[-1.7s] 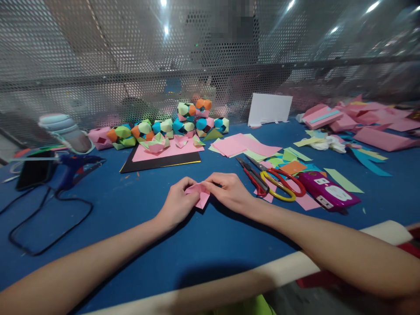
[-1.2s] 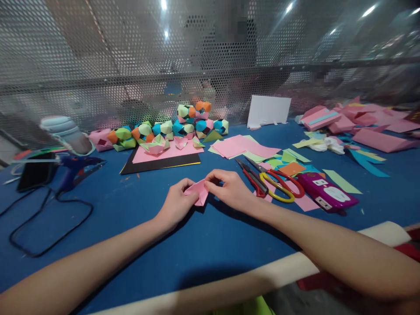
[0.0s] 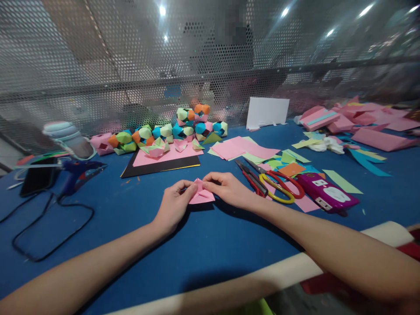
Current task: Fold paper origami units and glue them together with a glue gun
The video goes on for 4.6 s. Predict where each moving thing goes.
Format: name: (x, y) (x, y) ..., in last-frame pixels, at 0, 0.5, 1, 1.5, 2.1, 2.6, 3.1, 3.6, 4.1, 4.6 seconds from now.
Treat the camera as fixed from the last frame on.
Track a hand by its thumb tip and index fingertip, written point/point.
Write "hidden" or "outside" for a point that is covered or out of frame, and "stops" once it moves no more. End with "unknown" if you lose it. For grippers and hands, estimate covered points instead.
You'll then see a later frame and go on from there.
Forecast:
pink folded origami unit: (201, 193) (202, 195) (201, 196) (202, 196) (202, 196) (202, 196) (204, 201) (206, 204) (203, 196) (202, 198)
left hand: (200, 184)/(199, 191) (201, 186)/(199, 190) (201, 189)/(199, 196) (202, 191)/(201, 195) (202, 189)/(199, 196) (202, 188)/(201, 192) (202, 191)/(203, 194) (204, 191)/(205, 199) (201, 189)/(200, 189) (199, 193)/(198, 195)
right hand: (203, 184)/(202, 190) (203, 185)/(203, 191) (203, 187)/(201, 194) (205, 186)/(201, 193) (203, 187)/(202, 194) (202, 186)/(203, 196) (204, 187)/(201, 194) (204, 186)/(201, 193) (207, 188)/(214, 197) (207, 189)/(212, 199)

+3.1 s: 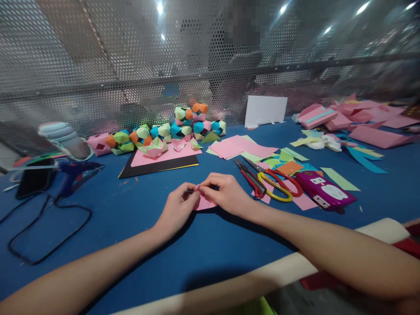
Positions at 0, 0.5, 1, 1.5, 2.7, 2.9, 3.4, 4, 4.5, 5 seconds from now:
pink folded origami unit: (203, 200) (205, 204) (201, 196) (201, 198) (198, 190) (199, 192) (200, 194) (193, 184) (165, 175) (167, 171)
left hand: (200, 191)/(202, 194) (203, 191)/(203, 199) (200, 189)/(198, 188) (198, 193)/(196, 195) (198, 185)/(195, 189) (198, 187)/(195, 191) (200, 186)/(201, 192) (191, 175)/(192, 181) (167, 167)/(164, 175) (163, 168)/(165, 170)
right hand: (202, 187)/(199, 194) (202, 186)/(199, 193) (206, 187)/(212, 196) (205, 189)/(211, 198) (203, 185)/(207, 195) (203, 186)/(207, 197) (202, 185)/(204, 195) (202, 176)/(201, 185) (211, 140)/(207, 143) (190, 147)/(193, 149)

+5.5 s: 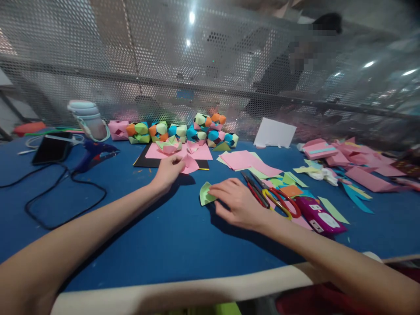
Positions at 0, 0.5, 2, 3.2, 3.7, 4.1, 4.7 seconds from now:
pink folded origami unit: (189, 162) (218, 187) (223, 190) (220, 198) (231, 188) (226, 187) (224, 190)
green folded origami unit: (207, 194) hidden (213, 191) (220, 199) (215, 194) (218, 199) (217, 199)
left hand: (186, 164)/(187, 165) (219, 180)/(220, 182) (221, 188)/(218, 184) (222, 199)/(225, 188) (220, 191)/(218, 187) (221, 192)/(217, 193) (221, 192)/(209, 186)
right hand: (215, 201)/(207, 198) (221, 181)/(218, 185) (228, 185)/(225, 187) (223, 190)/(228, 195) (235, 182)/(237, 182) (230, 183)/(232, 186) (220, 191)/(224, 194)

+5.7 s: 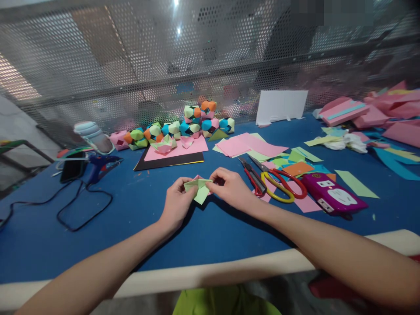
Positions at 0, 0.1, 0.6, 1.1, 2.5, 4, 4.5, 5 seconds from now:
pink folded origami unit: (199, 179) (198, 180) (199, 185) (200, 201) (208, 193) hidden hidden hidden
green folded origami unit: (200, 190) (200, 191) (205, 195) (204, 192) (201, 191) (144, 173) (127, 173) (120, 166)
blue hot glue gun: (102, 164) (102, 164) (102, 164) (102, 164) (102, 164) (97, 168) (104, 165) (111, 170)
left hand: (200, 186)/(197, 185) (199, 187)/(196, 185) (205, 189)/(202, 188) (202, 191)/(196, 196) (201, 190)/(202, 192) (143, 172)/(131, 190) (128, 171)/(119, 190) (110, 167)/(121, 166)
right hand: (208, 183)/(211, 188) (207, 185)/(211, 187) (207, 186)/(205, 191) (207, 187)/(208, 193) (210, 182)/(210, 189) (96, 175)/(108, 171) (93, 171)/(106, 171) unknown

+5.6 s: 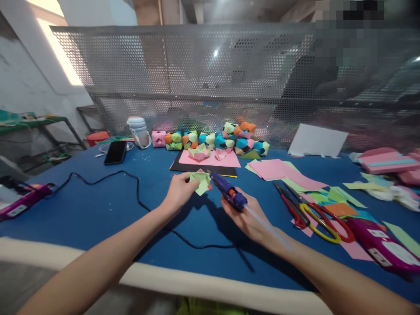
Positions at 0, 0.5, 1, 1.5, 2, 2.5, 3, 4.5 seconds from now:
pink folded origami unit: (209, 185) (206, 191) (208, 193) (208, 195) (209, 196) (209, 197) (210, 198) (206, 196)
green folded origami unit: (201, 182) (200, 189) (201, 190) stops
blue hot glue gun: (226, 189) (216, 192) (217, 194) (217, 195) (218, 195) (221, 196) (221, 196) (234, 186)
left hand: (200, 183)/(203, 183) (201, 188)/(203, 191) (202, 190)/(205, 193) (202, 192)/(204, 195) stops
right hand: (223, 202)/(227, 202) (218, 205)/(223, 209) (220, 207)/(224, 213) (220, 207)/(225, 213) (222, 206)/(227, 213) (223, 208)/(227, 214) (223, 209)/(226, 215) (229, 196)/(237, 210)

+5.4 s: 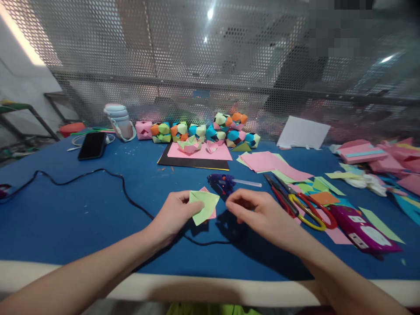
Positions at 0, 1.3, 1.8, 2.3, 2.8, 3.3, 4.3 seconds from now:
pink folded origami unit: (212, 213) (222, 229) (221, 228) (222, 232) (225, 234) (222, 227) (218, 209)
green folded origami unit: (204, 206) (210, 221) (209, 219) (209, 223) (212, 225) (210, 221) (208, 209)
left hand: (207, 207)/(209, 207) (212, 202)/(211, 208) (208, 203)/(207, 209) (209, 205)/(209, 212) (211, 209)/(212, 212) (207, 205)/(206, 211) (201, 203)/(198, 202)
right hand: (227, 204)/(230, 213) (216, 206)/(216, 209) (216, 206)/(213, 208) (216, 207)/(216, 211) (218, 207)/(219, 217) (214, 206)/(209, 210) (213, 210)/(208, 206)

